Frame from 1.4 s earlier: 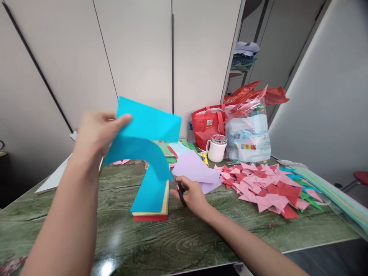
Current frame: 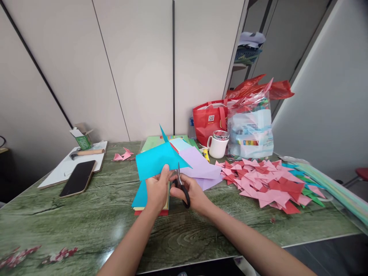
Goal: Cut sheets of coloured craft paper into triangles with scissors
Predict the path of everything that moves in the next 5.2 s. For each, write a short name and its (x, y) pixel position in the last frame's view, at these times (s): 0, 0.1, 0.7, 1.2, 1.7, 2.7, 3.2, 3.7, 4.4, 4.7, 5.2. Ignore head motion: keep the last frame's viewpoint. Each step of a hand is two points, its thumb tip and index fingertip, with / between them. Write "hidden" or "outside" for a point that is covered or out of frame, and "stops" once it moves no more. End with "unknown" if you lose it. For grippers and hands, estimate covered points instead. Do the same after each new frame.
black-handled scissors: (181, 184) (180, 185) (201, 167) (206, 165) (174, 191) (180, 188) stops
blue paper sheet with cuts: (161, 159) (158, 158) (163, 153) (168, 149) (158, 154) (160, 160) stops
left hand: (169, 165)/(171, 171) (165, 164)/(165, 170) (170, 166)/(159, 152) (167, 162)/(168, 162) (164, 160)/(161, 167) (170, 166)/(175, 172) (170, 167)/(174, 173) (170, 167)/(174, 174) (169, 167)/(173, 169) stops
right hand: (171, 194)/(171, 184) (170, 198)/(171, 185) (192, 165)/(197, 161) (195, 163)/(200, 159) (167, 206)/(167, 195) (170, 200)/(171, 189) (169, 200)/(170, 188) (169, 200)/(173, 189) stops

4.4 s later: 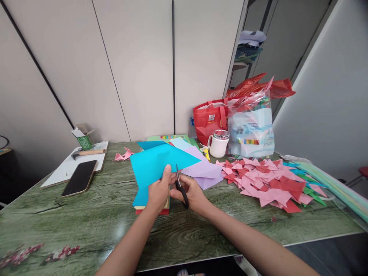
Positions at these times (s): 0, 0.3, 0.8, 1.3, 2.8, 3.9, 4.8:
left hand: (170, 166)/(173, 168) (171, 166)/(174, 168) (170, 167)/(174, 168) (170, 170)/(173, 176) (173, 171)/(177, 185) (177, 172)/(181, 188) (177, 172)/(180, 186)
right hand: (170, 197)/(173, 188) (170, 196)/(174, 189) (169, 196)/(173, 189) (170, 194)/(174, 182) (170, 192)/(177, 182) (172, 189)/(174, 184) (172, 187)/(173, 185)

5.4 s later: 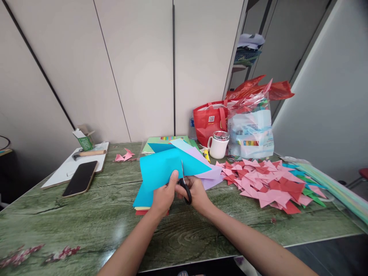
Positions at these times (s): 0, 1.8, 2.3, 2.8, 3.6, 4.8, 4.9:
blue paper sheet with cuts: (168, 163) (163, 157) (169, 160) (169, 160) (170, 161) (171, 161) hidden
left hand: (177, 174)/(181, 186) (164, 164)/(163, 164) (171, 172)/(171, 178) unknown
right hand: (172, 188)/(174, 184) (173, 192)/(172, 171) (177, 190)/(177, 181) (178, 188)/(178, 183) stops

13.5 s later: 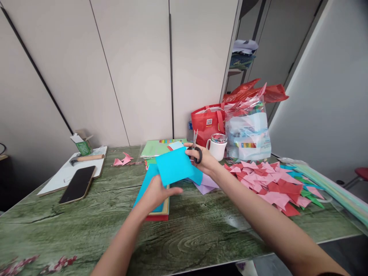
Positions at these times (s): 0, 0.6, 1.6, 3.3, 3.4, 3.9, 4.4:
black-handled scissors: (195, 149) (191, 156) (183, 151) hidden (191, 167) (200, 156) (208, 154)
blue paper sheet with cuts: (177, 166) (215, 179) stops
creased blue paper sheet: (147, 188) (154, 192) (156, 181) (178, 168) (170, 169) (169, 172) (172, 161)
left hand: (182, 188)/(179, 172) (157, 221)/(162, 183) (159, 205)/(162, 190) (166, 179)/(165, 167) (155, 169)/(155, 158) (157, 175)/(161, 170) (158, 176)/(161, 169)
right hand: (186, 151)/(185, 145) (189, 164)/(187, 158) (185, 159)/(181, 158) unknown

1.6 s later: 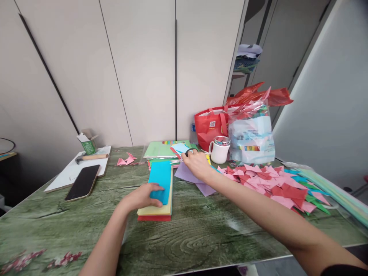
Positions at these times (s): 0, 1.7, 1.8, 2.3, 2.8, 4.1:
black-handled scissors: (186, 153) hidden (195, 168) (204, 158) (211, 155) (201, 166)
creased blue paper sheet: (160, 181) (183, 169) (174, 170) (173, 173) (176, 161) (157, 140)
left hand: (162, 205)/(165, 190) (170, 179)/(170, 168) (160, 169)/(159, 158) (162, 175)/(164, 171) (162, 176)/(164, 169) (154, 167)/(152, 162)

